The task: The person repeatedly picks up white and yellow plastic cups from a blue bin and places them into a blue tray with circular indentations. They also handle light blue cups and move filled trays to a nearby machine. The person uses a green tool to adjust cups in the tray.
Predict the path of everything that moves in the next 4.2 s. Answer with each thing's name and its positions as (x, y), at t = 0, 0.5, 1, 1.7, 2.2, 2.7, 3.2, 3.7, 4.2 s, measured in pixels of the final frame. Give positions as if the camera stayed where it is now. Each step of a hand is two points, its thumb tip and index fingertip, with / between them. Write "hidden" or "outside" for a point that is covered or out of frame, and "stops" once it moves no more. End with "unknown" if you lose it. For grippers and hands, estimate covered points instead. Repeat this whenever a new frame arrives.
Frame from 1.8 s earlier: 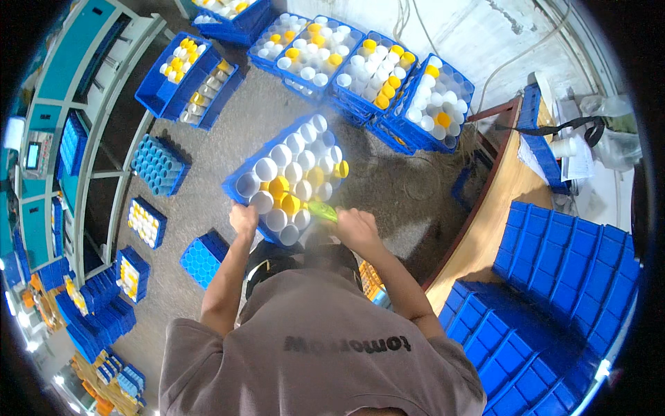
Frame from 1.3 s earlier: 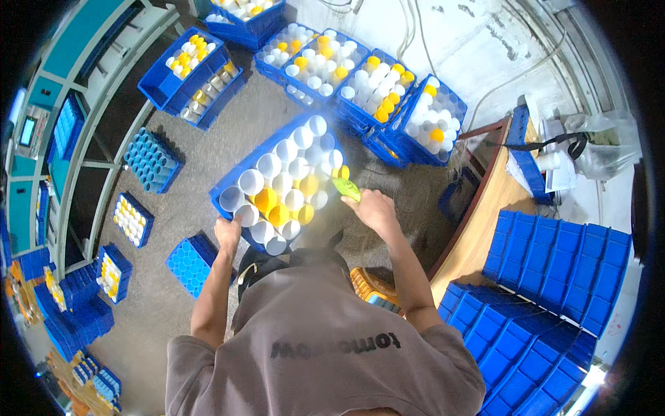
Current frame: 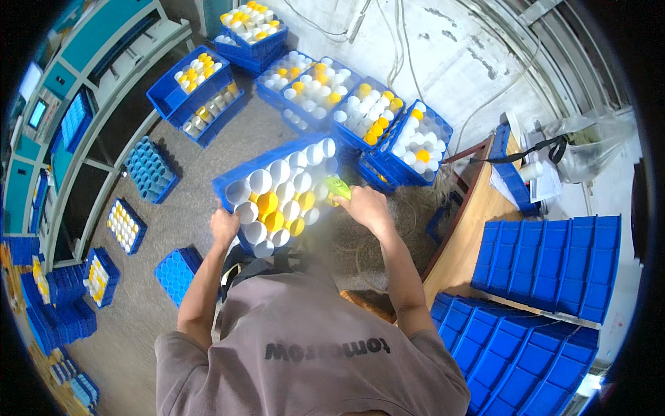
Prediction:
blue tray of white and yellow cups: (279, 193) (275, 199) (267, 196) (261, 197) (258, 192) (260, 190) (255, 190) (242, 196) (213, 199)
green air blow gun: (339, 187) (299, 203) (291, 223) (322, 222) (341, 197) (355, 182) (342, 206) (335, 206) (268, 217)
left hand: (236, 213)/(223, 207) (242, 211)/(217, 201) (232, 209)/(223, 209) (225, 218)/(217, 220) (220, 227)/(216, 239) (218, 229)/(215, 237) (214, 230)/(211, 241) (206, 239)/(204, 251) (185, 240)/(186, 250)
right hand: (334, 198)/(350, 202) (297, 217)/(315, 213) (292, 237)/(312, 235) (319, 233)/(336, 233) (336, 207)/(353, 210) (350, 192)/(367, 197) (340, 216)/(359, 218) (334, 217)/(352, 218) (267, 227)/(288, 223)

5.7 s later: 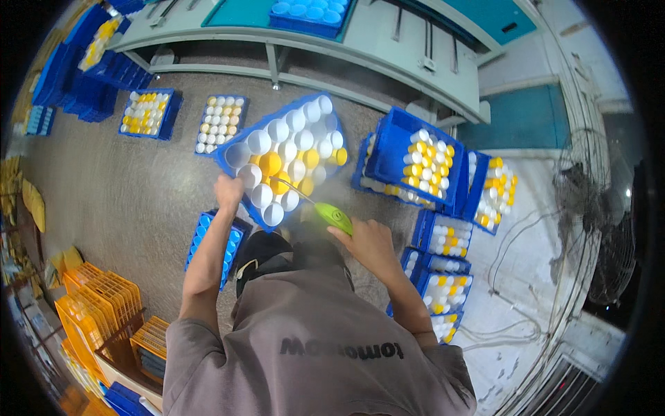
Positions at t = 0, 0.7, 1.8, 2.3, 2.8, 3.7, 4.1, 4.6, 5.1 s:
blue tray of white and yellow cups: (282, 159) (203, 104) outside stops
green air blow gun: (334, 217) (315, 116) (319, 185) (288, 160) (274, 213) (194, 288) (222, 394) outside outside
empty blue tray: hidden hidden hidden hidden outside outside outside outside (180, 406)
left hand: (240, 175)/(231, 177) (156, 122)/(157, 123) outside outside (253, 163)/(246, 166) (281, 308)/(289, 302) (281, 370)/(285, 369) outside outside
right hand: (332, 231)/(351, 226) (288, 92)/(313, 100) (297, 148)/(312, 165) (272, 116)/(285, 131) (268, 189)/(274, 189) (199, 303)/(203, 301) (222, 412)/(222, 411) outside (156, 396)/(157, 397)

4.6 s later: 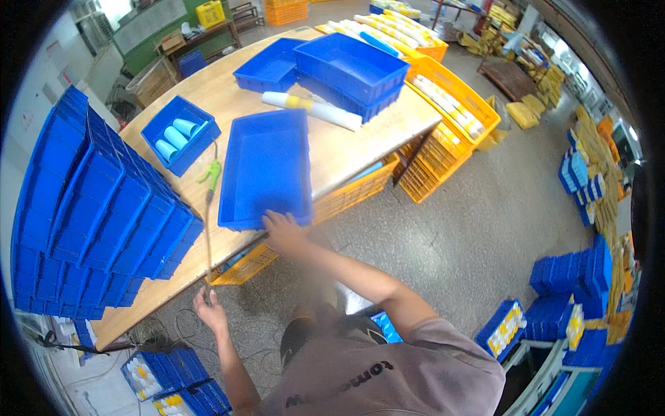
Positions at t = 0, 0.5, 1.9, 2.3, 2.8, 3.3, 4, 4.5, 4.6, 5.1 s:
empty blue tray: (265, 168) (308, 162) (336, 145) (334, 135) (322, 131) stops
blue tray of light blue cups: (181, 135) (180, 124) (238, 176) (254, 180) (250, 174) stops
stack of light blue cups: (165, 150) (165, 150) (165, 150) (165, 150) (233, 201) (240, 193) hidden hidden hidden hidden
stack of light blue cups: (176, 138) (176, 138) (176, 138) (176, 138) (245, 185) (251, 164) hidden hidden hidden (305, 143)
left hand: (211, 291)/(204, 288) (200, 154)/(188, 144) (276, 234)/(276, 231) (291, 225)/(285, 212) (227, 197)/(221, 187) (224, 185)/(211, 167) (220, 150)/(218, 153) (209, 163)/(206, 166) (203, 159)/(201, 161) (243, 152)/(241, 145)
right hand: (265, 238)/(262, 218) (362, 187)/(361, 185) (397, 149)/(393, 149) (354, 154)/(348, 146) (239, 190)/(242, 167) (237, 139)/(234, 150) (262, 175)/(261, 168) (271, 164)/(270, 152) (275, 163)/(270, 150) (296, 138)/(306, 127)

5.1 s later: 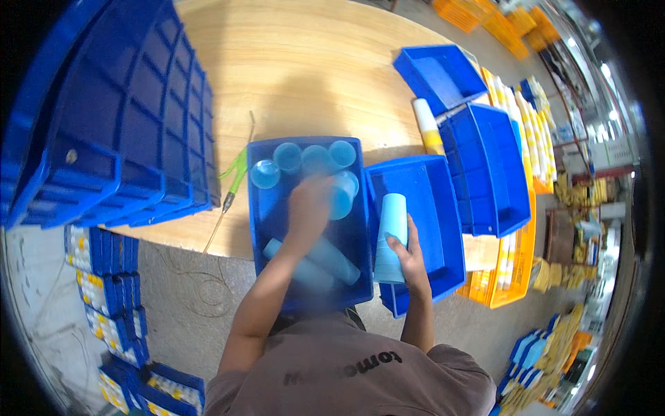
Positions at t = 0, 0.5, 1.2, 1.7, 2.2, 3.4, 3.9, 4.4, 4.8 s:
stack of light blue cups: (391, 238) (338, 242) (290, 258) (267, 215) (273, 241) hidden hidden hidden hidden
stack of light blue cups: (334, 260) (334, 260) (334, 260) (331, 250) hidden (329, 256) (305, 260) (301, 252) (289, 260)
stack of light blue cups: (299, 265) (299, 265) (299, 265) (299, 265) (299, 265) (299, 265) (299, 265) (310, 277) (327, 288)
left hand: (324, 191)/(329, 180) (313, 268)/(310, 218) (255, 276)/(261, 250) (239, 222)/(240, 203) (238, 239)/(238, 229) (289, 251)/(285, 218) (266, 260)/(276, 244) (260, 253)/(274, 236) (248, 262)/(263, 245)
right hand: (390, 237)/(407, 216) (342, 227)/(321, 231) (320, 216)/(299, 221) (311, 244)/(320, 224) (298, 240)/(307, 213) (330, 277)/(341, 239) (332, 256)/(342, 228) (309, 288)/(305, 264) (341, 311)/(338, 277)

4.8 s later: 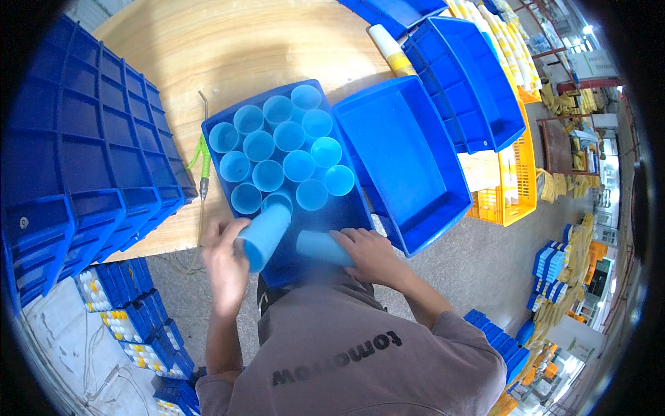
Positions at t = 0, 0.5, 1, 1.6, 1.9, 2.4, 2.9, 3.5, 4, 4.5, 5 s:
blue tray of light blue cups: (288, 182) (288, 182) (288, 182) (288, 182) (288, 182) (288, 182) (288, 182) (288, 182) (292, 182) (307, 298) (332, 349)
stack of light blue cups: (264, 236) (268, 258) (316, 250) hidden hidden hidden hidden hidden hidden hidden hidden
stack of light blue cups: (325, 248) (349, 263) (409, 259) (333, 279) (257, 302) (262, 321) (307, 285) (267, 288) hidden hidden hidden
left hand: (233, 247)/(241, 225) (240, 257)/(246, 242) (302, 232)/(314, 220) (297, 258)/(301, 233) (249, 289)/(239, 273) (239, 304)/(245, 285) (286, 262)/(289, 254) (253, 267)/(262, 256) (281, 266)/(286, 258) (320, 339)/(317, 333) (349, 336)/(348, 331)
right hand: (348, 267)/(334, 232) (368, 279)/(355, 243) (412, 290)/(400, 237) (343, 260)/(340, 219) (356, 242)/(362, 208) (288, 290)/(266, 269) (354, 265)/(358, 230) (313, 276)/(323, 224) (309, 270)/(277, 252) (302, 248)/(286, 226) (346, 325)/(334, 327)

